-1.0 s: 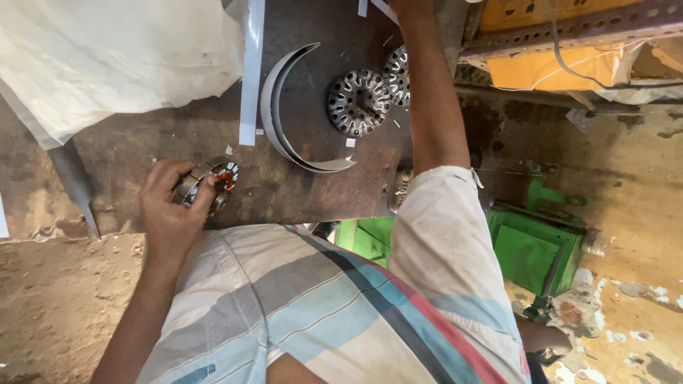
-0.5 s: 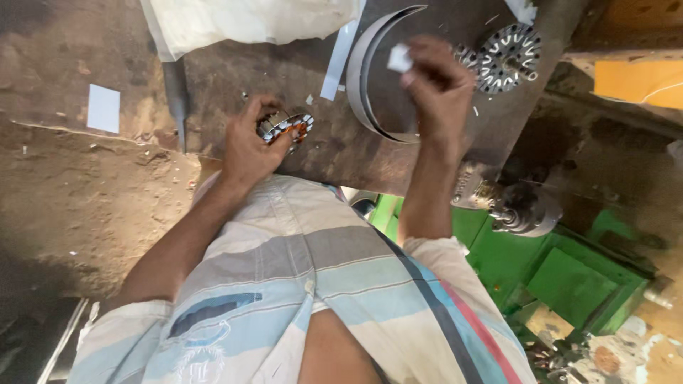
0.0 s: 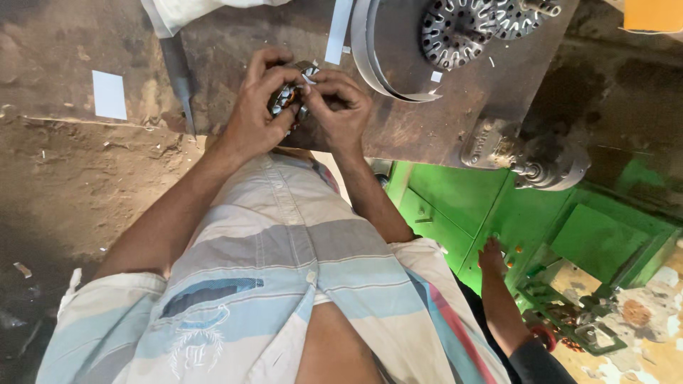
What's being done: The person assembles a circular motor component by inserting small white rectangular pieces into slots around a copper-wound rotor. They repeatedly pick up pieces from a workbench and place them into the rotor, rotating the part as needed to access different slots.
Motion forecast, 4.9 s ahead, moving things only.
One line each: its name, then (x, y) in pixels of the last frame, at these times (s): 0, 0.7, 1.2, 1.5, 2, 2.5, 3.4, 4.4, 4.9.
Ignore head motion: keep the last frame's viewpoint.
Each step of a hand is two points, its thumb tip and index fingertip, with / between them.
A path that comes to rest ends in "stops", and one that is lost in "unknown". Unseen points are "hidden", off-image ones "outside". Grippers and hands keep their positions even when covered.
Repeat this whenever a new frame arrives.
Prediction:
copper-wound rotor with white slot inserts: (291, 94) (290, 85) (291, 84) (291, 89) (286, 87) (289, 89) (295, 102) (282, 105) (281, 104)
left hand: (291, 107)/(299, 83) (289, 107)/(284, 55) (289, 103)/(282, 67) (289, 108)/(279, 70) (285, 108)/(277, 73) (287, 109)/(283, 80) (292, 109)/(283, 65) (273, 120)/(275, 85) (272, 116)/(281, 76)
right hand: (307, 91)/(311, 89) (308, 75)/(308, 80) (302, 87)/(305, 81) (302, 88)/(304, 85) (299, 89)/(302, 79) (303, 82)/(330, 49) (273, 143)/(336, 70) (280, 138)/(310, 104) (276, 145)/(312, 105)

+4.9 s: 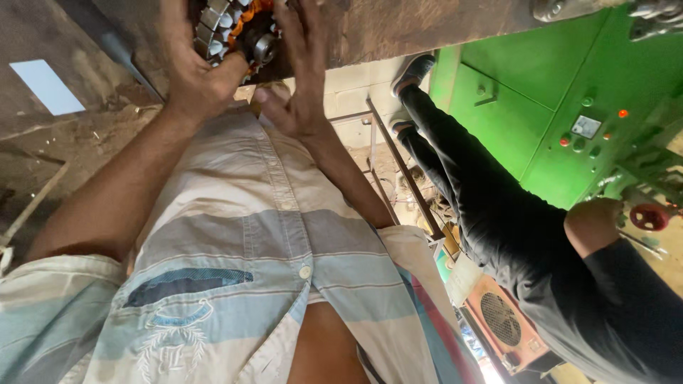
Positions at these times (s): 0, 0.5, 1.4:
copper-wound rotor with white slot inserts: (237, 27) (241, 42) (327, 111)
left hand: (234, 49)/outside (223, 53)/(211, 15) (269, 91)/(271, 47)
right hand: (254, 88)/(281, 10) (261, 109)/(279, 20) (297, 149)/(364, 79)

